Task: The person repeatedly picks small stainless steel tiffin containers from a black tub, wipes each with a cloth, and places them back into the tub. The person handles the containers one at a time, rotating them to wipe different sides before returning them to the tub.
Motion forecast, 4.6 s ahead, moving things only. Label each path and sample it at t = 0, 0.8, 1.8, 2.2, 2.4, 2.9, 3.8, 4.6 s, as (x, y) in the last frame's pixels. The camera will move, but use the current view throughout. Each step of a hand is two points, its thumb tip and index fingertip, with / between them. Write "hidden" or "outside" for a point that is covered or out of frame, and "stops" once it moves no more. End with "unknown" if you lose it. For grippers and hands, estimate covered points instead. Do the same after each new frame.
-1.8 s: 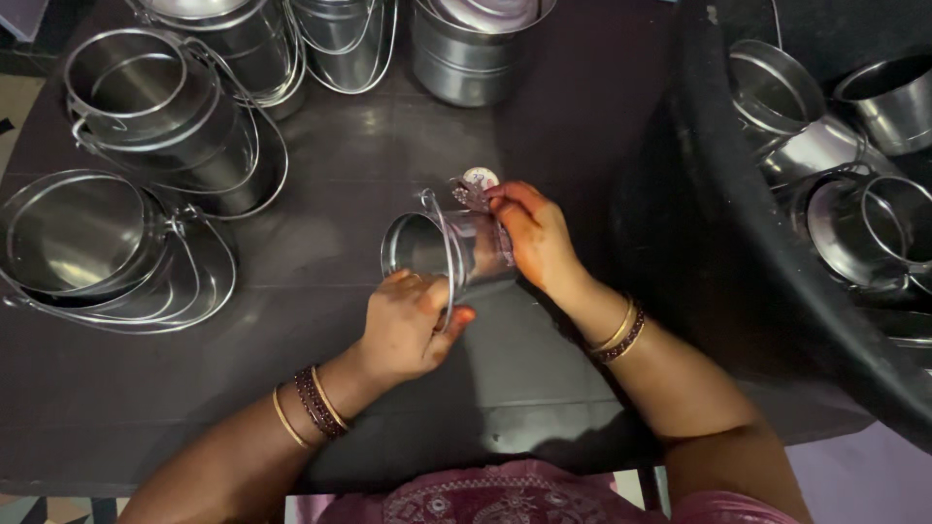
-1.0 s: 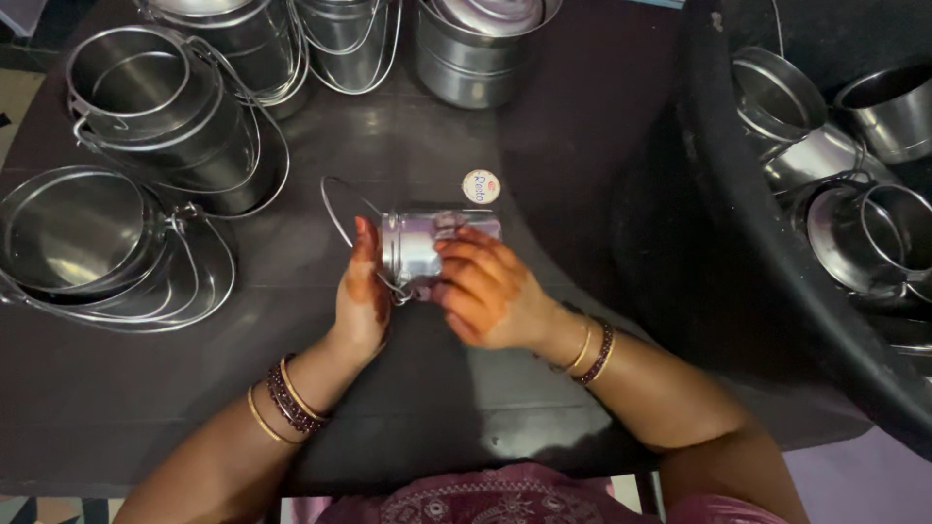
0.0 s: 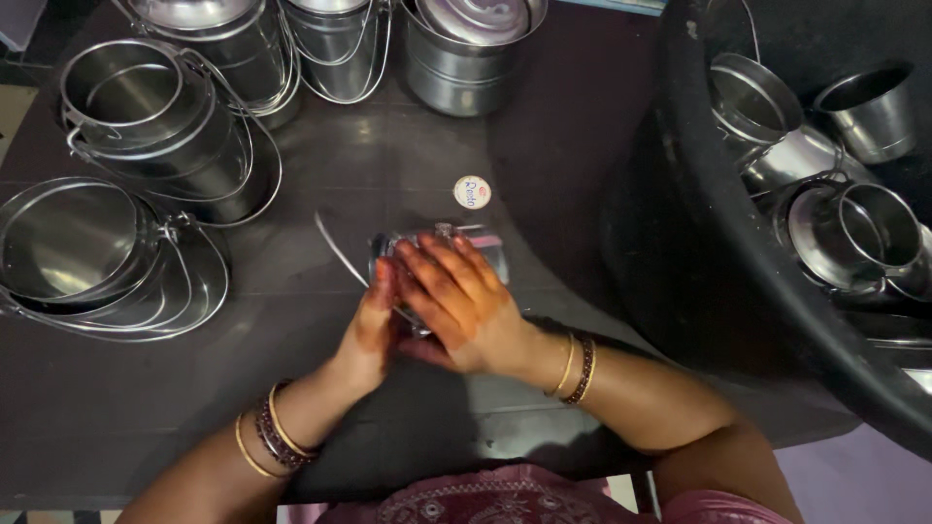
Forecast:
small steel tiffin can with wire handle: (440, 265) (445, 248) (427, 248) (415, 246) (410, 249) (442, 250) (438, 330) (460, 273)
purple patterned cloth: (443, 237) (492, 232) (470, 245) (436, 234) (459, 254) (513, 262) hidden (468, 303)
left hand: (387, 272)/(441, 257) (472, 310)/(446, 291) (461, 289)/(435, 278) (446, 276)/(419, 262) (447, 275)/(440, 250) (446, 325)/(448, 303) (444, 333)/(413, 308) (456, 331)/(445, 212)
right hand: (401, 336)/(399, 266) (496, 182)/(466, 203) (468, 228)/(457, 194) (437, 277)/(424, 229) (462, 231)/(445, 202) (495, 213)/(451, 218) (449, 372)/(454, 334) (434, 333)/(454, 297)

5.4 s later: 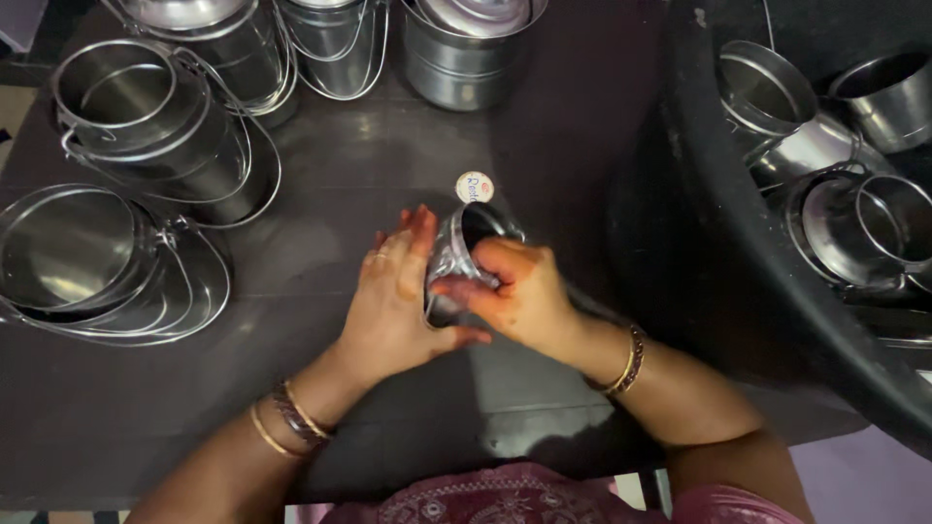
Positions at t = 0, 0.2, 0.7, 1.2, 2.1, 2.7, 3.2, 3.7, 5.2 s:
small steel tiffin can with wire handle: (466, 262) (466, 269) (449, 271) (468, 271) (466, 271) (442, 281) (470, 279) (452, 307) (430, 288)
purple patterned cloth: (481, 277) (480, 297) (489, 303) (479, 302) (460, 301) (448, 316) (464, 294) hidden (509, 224)
left hand: (475, 339)/(428, 212) (465, 335)/(441, 217) (440, 331)/(430, 212) (488, 326)/(461, 259) (465, 335)/(433, 239) (431, 342)/(418, 211) (482, 349)/(425, 227) (428, 385)/(446, 231) (469, 367)/(420, 321)
right hand: (444, 293)/(475, 280) (438, 311)/(472, 300) (450, 307)/(477, 296) (460, 276)/(477, 277) (424, 318)/(449, 286) (426, 346)/(446, 313) (433, 305)/(442, 281) (465, 392)/(453, 347) (566, 195)/(529, 176)

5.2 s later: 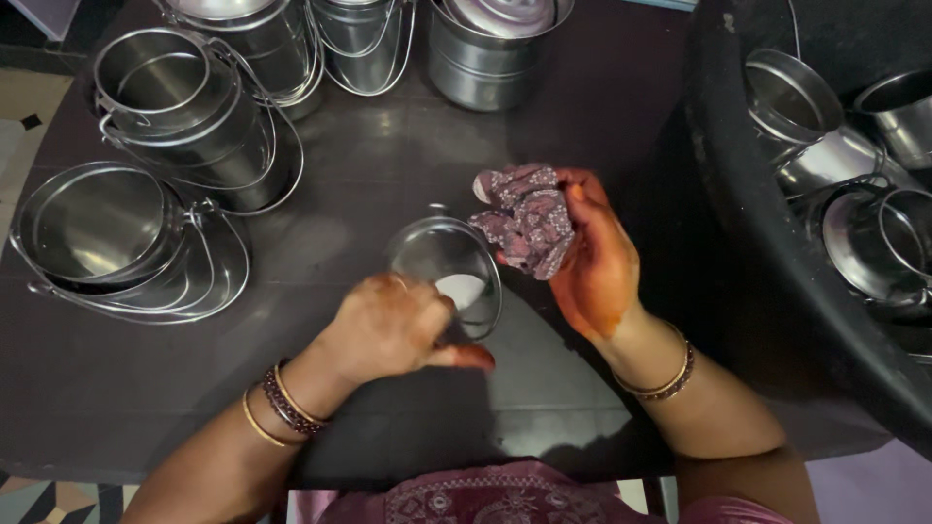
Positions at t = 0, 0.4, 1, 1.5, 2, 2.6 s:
small steel tiffin can with wire handle: (444, 279) (443, 267) (453, 266) (456, 277) (444, 261) (459, 211)
purple patterned cloth: (526, 218) (539, 216) (479, 219) (477, 219) (431, 238) (554, 209)
left hand: (479, 360)/(433, 311) (442, 251)/(390, 254) (443, 277)/(417, 267) (473, 335)/(455, 307) (391, 227)/(403, 256) (410, 275)/(418, 243)
right hand: (584, 192)/(547, 173) (551, 247)/(549, 224) (473, 236)/(469, 221) (489, 238)/(478, 226) (414, 329)/(411, 261) (522, 202)/(483, 191)

